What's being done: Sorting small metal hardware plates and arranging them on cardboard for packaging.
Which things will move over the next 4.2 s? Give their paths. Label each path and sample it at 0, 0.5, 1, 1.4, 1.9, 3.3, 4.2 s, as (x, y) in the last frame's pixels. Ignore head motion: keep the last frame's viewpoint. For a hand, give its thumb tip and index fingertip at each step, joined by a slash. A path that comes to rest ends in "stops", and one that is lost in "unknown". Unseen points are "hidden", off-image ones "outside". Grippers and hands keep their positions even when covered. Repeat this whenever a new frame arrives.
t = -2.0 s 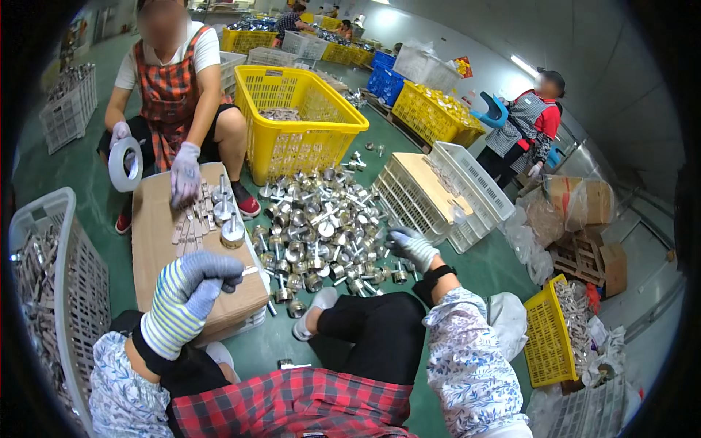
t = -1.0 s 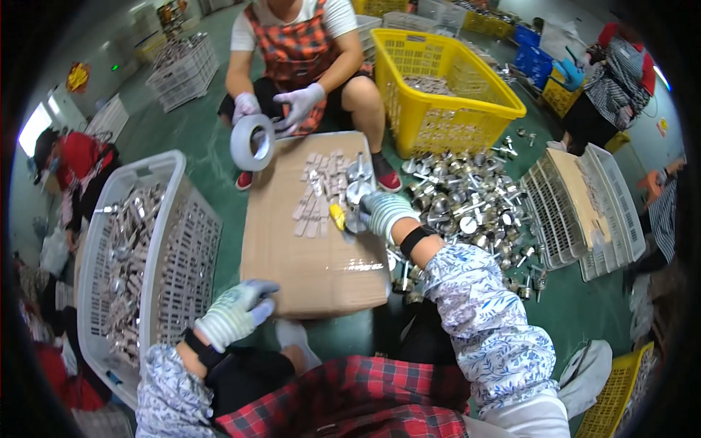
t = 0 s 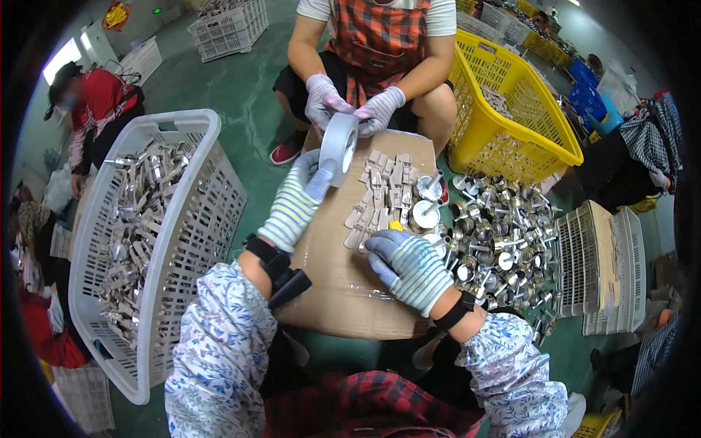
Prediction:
roll of clear tape: (338, 149) (377, 179) (342, 242) (325, 263) (302, 291) (284, 299) (313, 333)
cardboard-topped crate: (356, 235) (356, 235) (356, 235) (356, 235) (356, 235) (375, 242) (376, 264)
left hand: (332, 161)/(323, 152) (377, 220)/(357, 186) (332, 308)/(344, 270) (304, 266)/(301, 239) (325, 263)/(336, 240) (285, 289)/(297, 289) (300, 305)/(307, 292)
right hand: (375, 258)/(374, 247) (396, 200)/(388, 195) (334, 299)/(324, 259) (330, 315)/(326, 288) (337, 323)/(312, 314) (343, 386)/(347, 381) (369, 403)/(368, 401)

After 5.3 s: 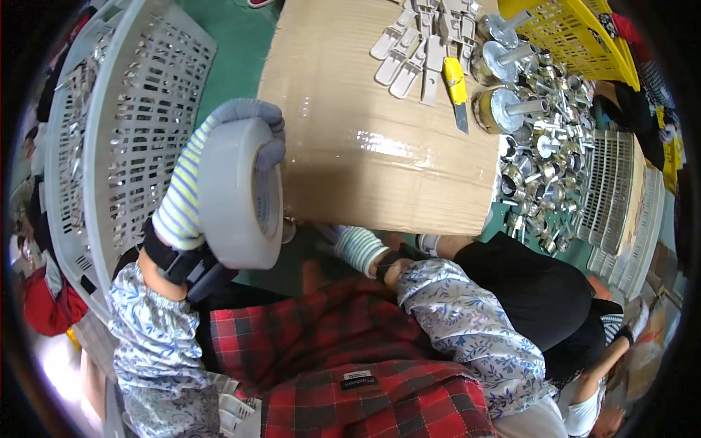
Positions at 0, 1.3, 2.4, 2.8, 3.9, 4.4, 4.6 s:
roll of clear tape: (241, 194) (231, 184) (268, 253) (289, 254) (275, 262) (285, 282) (290, 273)
cardboard-topped crate: (383, 115) (409, 91) (384, 72) (381, 75) (373, 79) (380, 79) (382, 72)
left hand: (262, 141)/(276, 118) (269, 160)/(268, 138) (272, 222)/(282, 224) (273, 215)/(289, 214) (273, 223)/(280, 221) (262, 230)/(284, 236) (272, 217)/(293, 230)
right hand: (325, 239)/(322, 222) (491, 180)/(493, 174) (471, 140)/(488, 130) (473, 139)/(492, 132) (325, 284)/(331, 272) (357, 291)/(364, 290) (353, 281)/(358, 282)

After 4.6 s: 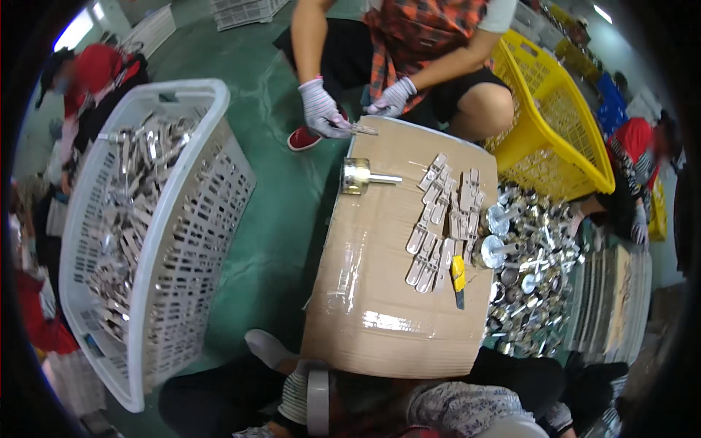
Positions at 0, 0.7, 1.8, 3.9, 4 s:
roll of clear tape: (319, 402) (329, 390) (307, 393) (299, 370) (304, 369)
round metal knob with stem: (357, 176) (370, 164) hidden (485, 306) (485, 306)
cardboard-topped crate: (403, 250) (395, 257) (410, 263) (398, 249) (405, 251)
left hand: (306, 359)/(323, 371) (324, 350)/(329, 356) (323, 377)/(316, 379) (317, 356)/(314, 358) (317, 358)/(315, 359)
right hand: (358, 406)/(362, 406) (377, 185)/(370, 136) (455, 279)/(449, 263) (383, 401)/(390, 383) (395, 397)/(402, 379)

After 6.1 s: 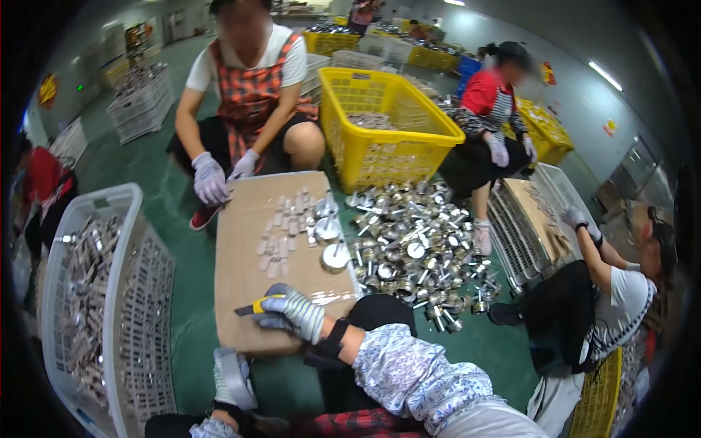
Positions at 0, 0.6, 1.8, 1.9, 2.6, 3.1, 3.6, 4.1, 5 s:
roll of clear tape: (235, 379) (237, 381) (255, 373) (257, 371) (259, 370) (244, 382) (241, 381) (232, 379) (234, 376)
left hand: (231, 352)/(235, 357) (234, 360)/(238, 361) (259, 352)/(263, 351) (253, 349)/(260, 350) (251, 352)/(257, 351) (229, 349)/(237, 354) (228, 350)/(234, 355) (222, 350)/(229, 353) (221, 349)/(228, 352)
right hand: (263, 301)/(264, 298) (256, 314)/(251, 293) (270, 303)/(267, 300) (268, 302)/(266, 299) (261, 300)/(264, 303) (249, 307)/(255, 314) (247, 308)/(253, 314) (245, 308)/(249, 315) (244, 308)/(246, 315)

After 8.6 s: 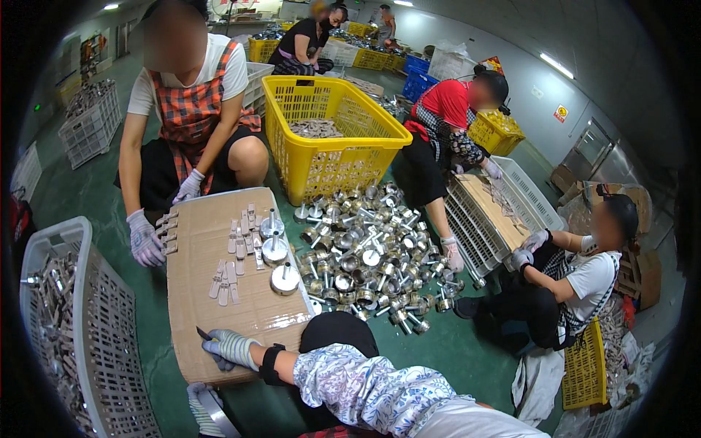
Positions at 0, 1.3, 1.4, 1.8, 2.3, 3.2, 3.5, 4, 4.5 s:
roll of clear tape: (215, 411) (216, 409) (216, 410) (218, 409) (219, 407) (221, 409) (217, 406) (202, 394) (202, 394)
yellow utility knife: (206, 335) (207, 334) (206, 335) (208, 336) (214, 352) (260, 349) (261, 348) (252, 350) (250, 350)
left hand: (193, 383)/(200, 385) (195, 383)/(202, 385) (194, 383)/(201, 385) (195, 383)/(202, 384) (199, 378)/(204, 381) (201, 378)/(205, 382) (190, 376)/(199, 379) (204, 391)/(205, 386) (207, 390)/(206, 385)
right hand: (202, 342)/(208, 350) (204, 342)/(209, 349) (204, 343)/(209, 349) (204, 344)/(208, 350) (214, 357)/(215, 352) (267, 349)/(266, 340) (266, 347)/(265, 340) (263, 349)/(264, 343) (261, 349)/(263, 343)

